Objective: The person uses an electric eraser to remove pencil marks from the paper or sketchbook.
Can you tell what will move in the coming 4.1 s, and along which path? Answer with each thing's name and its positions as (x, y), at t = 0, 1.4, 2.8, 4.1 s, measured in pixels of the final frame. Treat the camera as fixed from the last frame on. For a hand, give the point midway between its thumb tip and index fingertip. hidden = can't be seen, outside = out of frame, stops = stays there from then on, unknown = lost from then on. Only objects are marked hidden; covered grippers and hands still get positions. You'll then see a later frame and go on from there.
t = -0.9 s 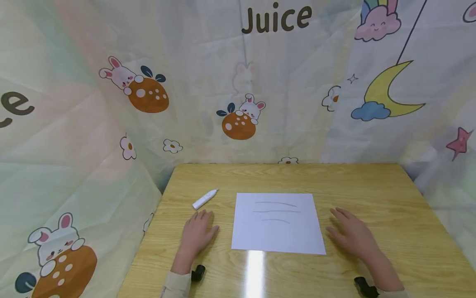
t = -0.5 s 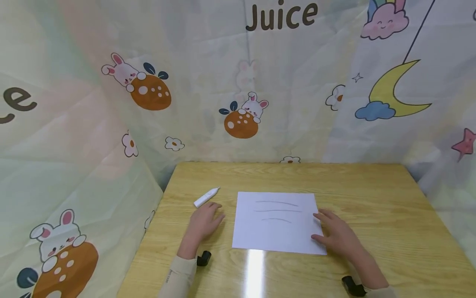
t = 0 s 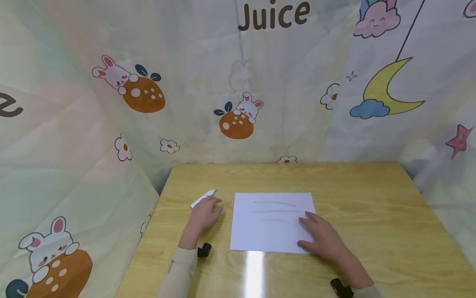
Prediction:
white electric eraser: (203, 198) (207, 196) (231, 200) (241, 203)
left hand: (223, 206) (210, 196) (235, 199) (247, 204)

